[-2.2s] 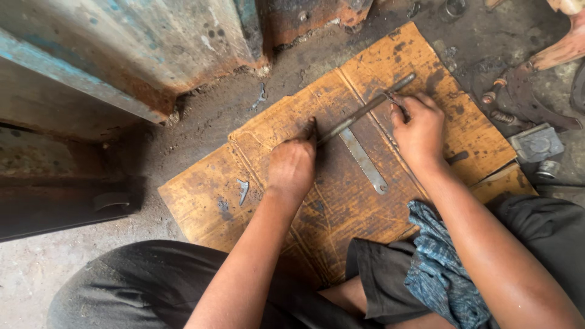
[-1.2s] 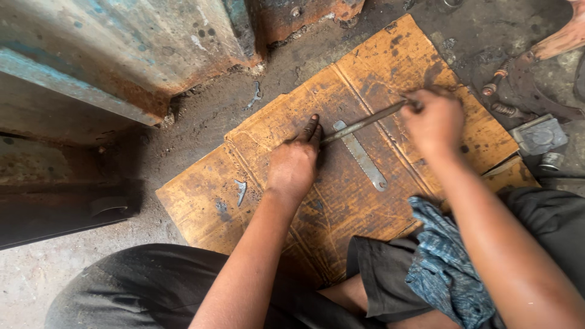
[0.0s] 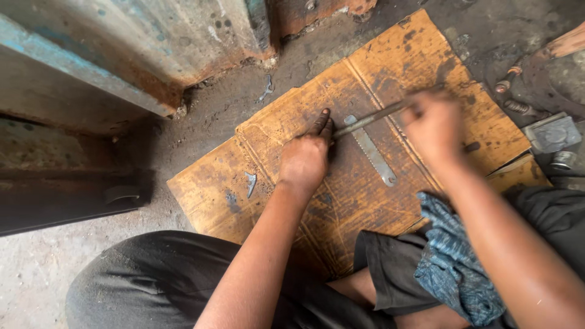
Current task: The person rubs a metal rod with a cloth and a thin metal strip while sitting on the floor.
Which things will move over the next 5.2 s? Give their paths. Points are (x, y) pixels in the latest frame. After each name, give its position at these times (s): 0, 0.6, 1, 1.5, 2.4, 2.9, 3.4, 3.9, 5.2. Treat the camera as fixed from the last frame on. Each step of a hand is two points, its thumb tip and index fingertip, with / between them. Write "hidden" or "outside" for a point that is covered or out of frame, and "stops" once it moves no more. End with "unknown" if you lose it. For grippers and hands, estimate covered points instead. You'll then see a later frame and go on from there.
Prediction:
small dark abrasive strip: (411, 105) (410, 107) (406, 104) (383, 112) (384, 115) (417, 104) (382, 119) (407, 105) (384, 110)
left hand: (322, 144)/(326, 120) (321, 147)/(323, 122) (317, 148)/(323, 123) (320, 145)/(324, 120) (324, 146)/(324, 122) (324, 146)/(325, 122) (326, 147)/(326, 123) (325, 147)/(324, 123) (316, 151)/(315, 137)
right hand: (403, 110)/(401, 104) (404, 114)/(403, 103) (400, 115)/(394, 107) (390, 127)/(392, 118) (390, 124)/(390, 116) (406, 113)/(407, 105) (390, 127)/(392, 118) (405, 122)/(405, 115) (388, 113)/(388, 106)

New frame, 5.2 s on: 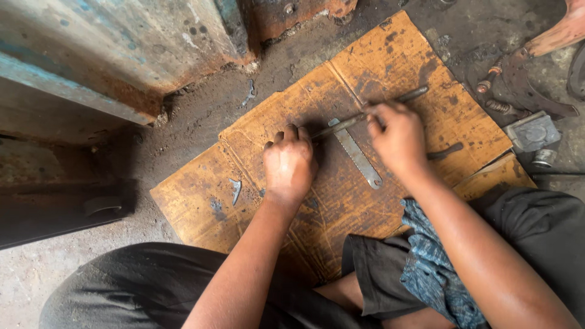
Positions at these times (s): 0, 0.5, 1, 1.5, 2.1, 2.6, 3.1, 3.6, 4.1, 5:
small dark abrasive strip: (370, 111) (391, 101) (374, 109) (402, 99) hidden hidden hidden hidden hidden hidden
left hand: (303, 154)/(301, 141) (308, 143)/(295, 133) (311, 142)/(294, 120) (311, 141)/(295, 118) (313, 144)/(297, 120) (311, 146)/(297, 126) (311, 146)/(295, 119) (312, 147)/(295, 119) (304, 151)/(298, 143) (292, 147)/(293, 133)
right hand: (375, 115)/(375, 108) (392, 102)/(393, 97) (377, 127)/(373, 116) (397, 111)/(392, 102) (389, 114)/(384, 107) (377, 121)/(372, 111) (391, 114)/(388, 106) (369, 125)/(367, 117) (376, 122)/(377, 113) (373, 122)/(373, 115)

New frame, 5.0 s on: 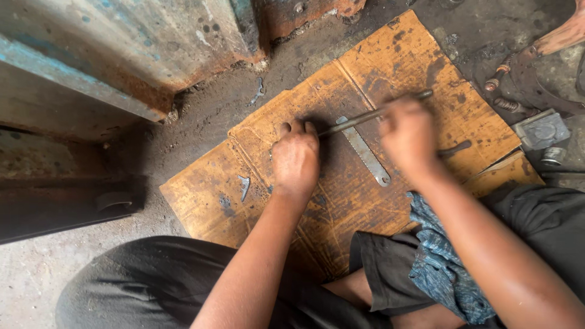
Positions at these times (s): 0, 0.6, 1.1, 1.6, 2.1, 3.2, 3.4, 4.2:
long metal rod bolt: (355, 122) (357, 118) (354, 122) (360, 121) (360, 118) (366, 110) (369, 115) (379, 98)
blue patterned cloth: (443, 262) (443, 262) (443, 262) (443, 262) (443, 262) (459, 272) (465, 267) (467, 257)
small dark abrasive strip: hidden hidden hidden (382, 109) (420, 99) (401, 116) stops
left hand: (304, 143)/(305, 129) (304, 141)/(305, 134) (311, 142)/(309, 133) (312, 141)/(312, 132) (315, 139)/(312, 133) (319, 132)/(315, 123) (333, 134)/(322, 135) (339, 124)/(327, 133)
right hand: (385, 118)/(385, 112) (392, 115)/(392, 108) (384, 116)/(384, 112) (384, 120)/(386, 114) (411, 103)/(411, 91) (455, 231)/(452, 211) (477, 222)/(466, 209) (470, 211)/(479, 198)

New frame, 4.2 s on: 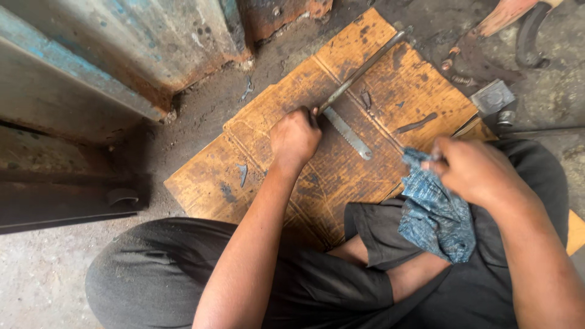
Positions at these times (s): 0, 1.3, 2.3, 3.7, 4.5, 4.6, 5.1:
long metal rod bolt: (346, 86) (376, 74) (383, 84) (389, 60) (389, 106) (390, 106) (343, 74)
blue patterned cloth: (435, 210) (367, 102) (381, 93) (366, 101) (376, 118) (377, 118) (397, 100)
left hand: (315, 110)/(307, 121) (349, 123)/(345, 135) (343, 139)/(334, 137) (357, 121)/(355, 139) (344, 150)/(342, 146) (353, 151)/(345, 154) (320, 128)/(337, 145)
right hand: (428, 166)/(435, 156) (382, 79)/(382, 66) (409, 56)/(397, 59) (385, 77)/(380, 78) (420, 62)/(417, 65) (436, 60)/(434, 67) (440, 58)/(419, 61)

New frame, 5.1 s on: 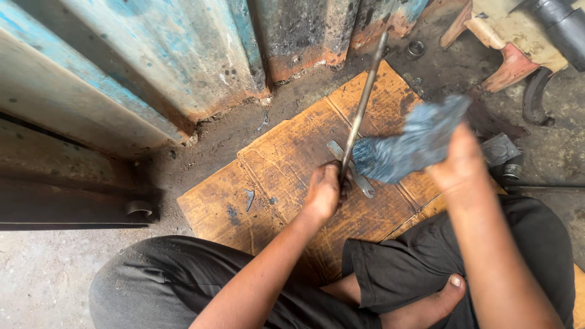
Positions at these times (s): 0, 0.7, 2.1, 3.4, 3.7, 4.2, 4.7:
long metal rod bolt: (359, 114) (354, 115) (295, 154) (289, 148) (290, 159) (295, 167) (278, 153)
blue patterned cloth: (411, 142) (339, 155) (326, 153) (314, 167) (322, 166) (332, 190) (324, 181)
left hand: (333, 163)/(348, 181) (309, 120)/(311, 121) (270, 106)/(284, 120) (263, 106)/(274, 117) (265, 105)/(278, 122) (270, 119)/(282, 138) (229, 101)/(246, 124)
right hand: (455, 108)/(434, 109) (358, 144)/(353, 148) (343, 163)/(334, 152) (327, 166)/(320, 156) (311, 175)/(309, 175) (325, 202)/(324, 202) (330, 190)/(331, 184)

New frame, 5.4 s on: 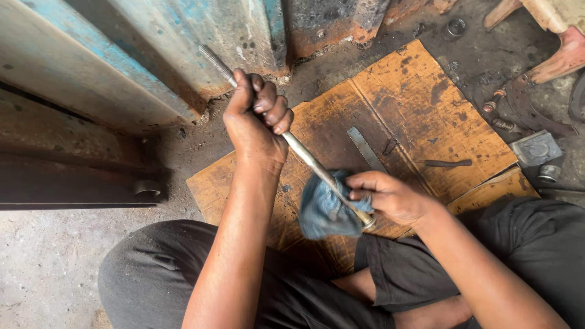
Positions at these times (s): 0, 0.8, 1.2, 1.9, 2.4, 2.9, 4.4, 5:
long metal rod bolt: (291, 140) (310, 125) (306, 135) (301, 142) (300, 148) (330, 126) (330, 139) (345, 161)
blue patterned cloth: (331, 205) (338, 185) (392, 124) (468, 293) stops
small dark abrasive strip: (390, 146) (390, 146) (390, 146) (390, 146) (384, 133) (375, 142) (419, 111) (433, 106)
left hand: (233, 74)/(251, 89) (281, 80)/(296, 109) (253, 71)/(272, 95) (272, 83)/(280, 104) (282, 96)/(283, 115) (300, 87)/(314, 78) (289, 88)/(290, 105) (312, 163)/(320, 166)
right hand: (359, 195)/(346, 191) (342, 161)/(348, 155) (461, 117)/(458, 118) (407, 157)/(414, 140) (378, 148)/(385, 131) (373, 147)/(370, 132) (412, 116)/(416, 113) (427, 110)/(432, 107)

